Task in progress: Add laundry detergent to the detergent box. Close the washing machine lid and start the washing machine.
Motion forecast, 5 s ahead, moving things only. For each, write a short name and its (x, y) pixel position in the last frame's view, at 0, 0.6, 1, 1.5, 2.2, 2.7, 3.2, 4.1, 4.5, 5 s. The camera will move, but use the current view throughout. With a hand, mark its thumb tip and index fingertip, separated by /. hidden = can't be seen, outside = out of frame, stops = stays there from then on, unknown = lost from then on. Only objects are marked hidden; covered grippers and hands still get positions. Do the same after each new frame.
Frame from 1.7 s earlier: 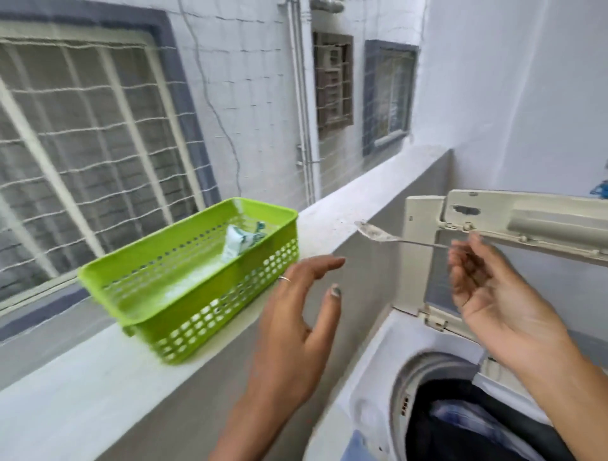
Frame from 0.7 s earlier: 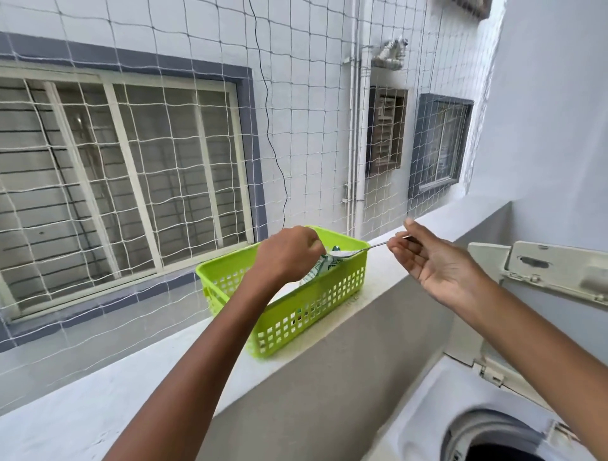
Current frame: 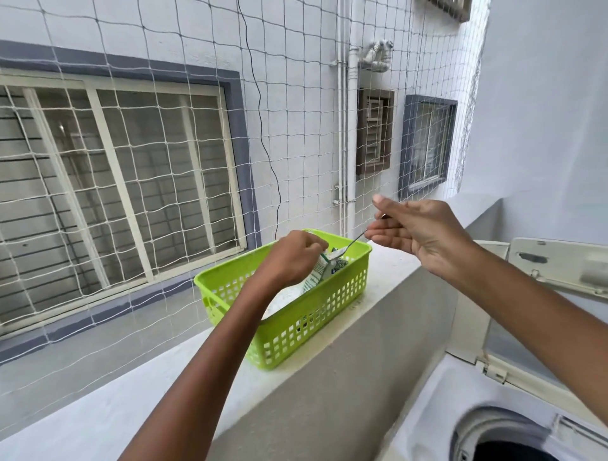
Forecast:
metal spoon: (353, 241) (342, 257) hidden hidden hidden hidden hidden hidden hidden hidden
white detergent drawer: (579, 437) (579, 437) (579, 437) (579, 437) (579, 437) outside outside stops
left hand: (313, 246)/(327, 247) (317, 252)/(330, 245) (399, 235)/(424, 220) (580, 416)/outside outside/(556, 447) outside/(554, 436) outside/(558, 423) (576, 436)/(552, 425) (573, 421)/(578, 438) (573, 423)/(577, 434)
right hand: (372, 195)/(375, 214) (341, 255)/(345, 257) (412, 272)/(404, 268) outside outside outside outside outside outside outside

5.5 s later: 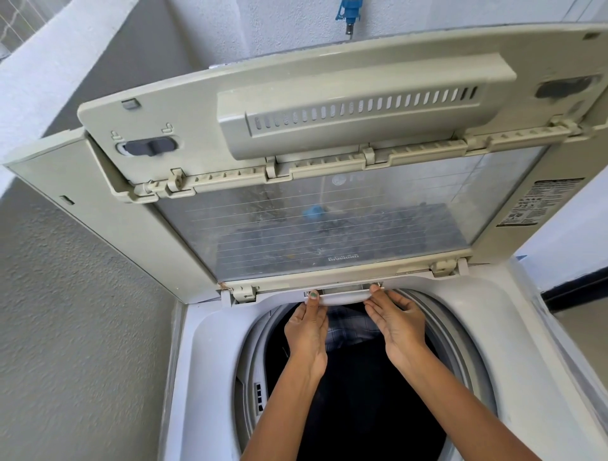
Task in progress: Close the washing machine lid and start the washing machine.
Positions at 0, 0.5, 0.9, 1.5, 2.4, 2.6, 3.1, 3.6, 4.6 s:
folding washing machine lid: (335, 185) (335, 185) (335, 185) (335, 185) (335, 185) (335, 185) (335, 185) (346, 196) (368, 372)
left hand: (318, 295)/(324, 296) (316, 294)/(321, 294) (316, 293)/(318, 295) (315, 290)/(308, 308) (341, 335)/(340, 326) (344, 315)/(351, 309) (330, 86)/(311, 2) (345, 155)/(309, 51) outside
right hand: (372, 289)/(378, 289) (370, 289)/(378, 289) (371, 286)/(384, 289) (374, 287)/(383, 287) (372, 313)/(365, 325) (384, 305)/(380, 311) (430, 75)/outside (448, 127)/(442, 66) outside

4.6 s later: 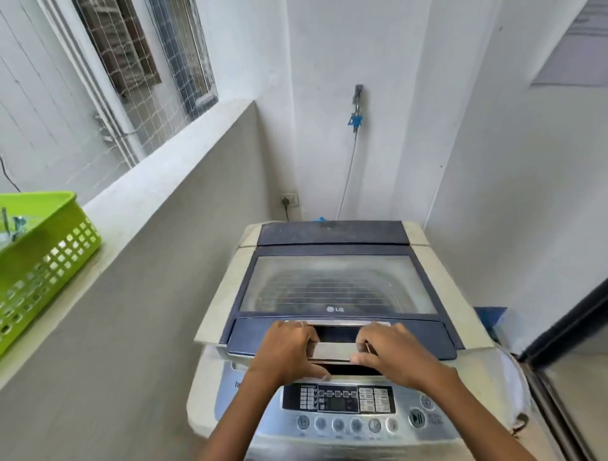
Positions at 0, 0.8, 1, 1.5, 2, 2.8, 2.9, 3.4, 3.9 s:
folding washing machine lid: (337, 295) (336, 305) stops
left hand: (332, 372)/(313, 348) (334, 378)/(322, 350) (333, 374)/(321, 360) (314, 388)/(308, 363) (307, 397)/(300, 366) stops
right hand: (348, 354)/(361, 351) (349, 382)/(351, 353) (357, 392)/(363, 349) (404, 401)/(401, 367) (432, 429)/(430, 402) (436, 439)/(432, 410) stops

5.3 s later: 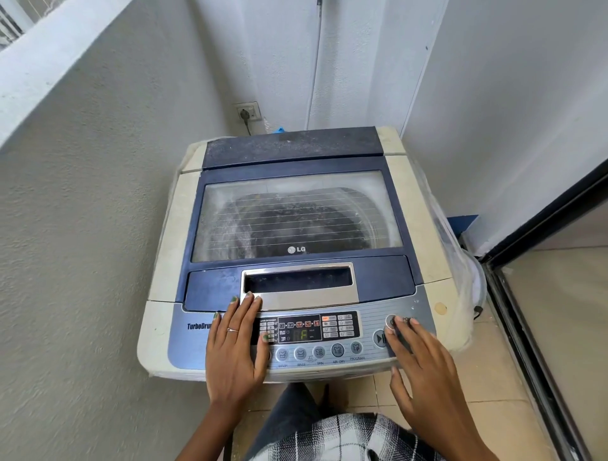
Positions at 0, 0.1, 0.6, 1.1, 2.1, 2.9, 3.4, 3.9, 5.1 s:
left hand: (262, 332)/(258, 300) (262, 332)/(258, 299) (262, 332)/(258, 300) (262, 332)/(258, 300) (262, 331)/(258, 299) (257, 331)/(258, 298) (245, 312)/(263, 286) (249, 309)/(270, 290) (250, 309)/(272, 295)
right hand: (395, 368)/(389, 327) (392, 373)/(384, 330) (391, 380)/(383, 335) (388, 379)/(387, 335) (389, 369)/(383, 335) (383, 359)/(376, 340) (349, 302)/(332, 289) (355, 296)/(334, 289) (355, 299)/(334, 294)

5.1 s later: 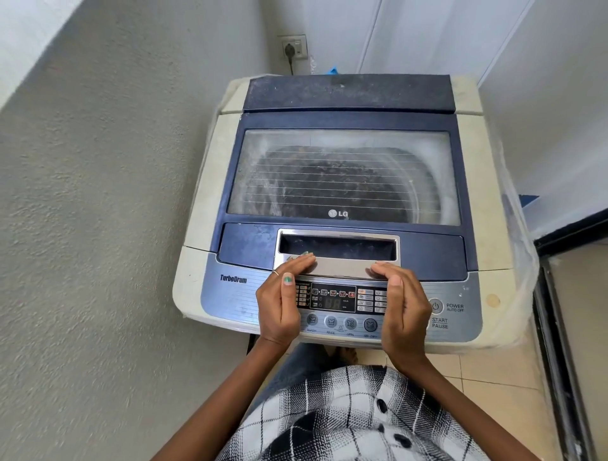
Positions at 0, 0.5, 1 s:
left hand: (285, 271)/(309, 259) (285, 270)/(311, 258) (311, 255)/(327, 235)
right hand: (400, 277)/(375, 268) (397, 276)/(374, 267) (376, 271)/(365, 252)

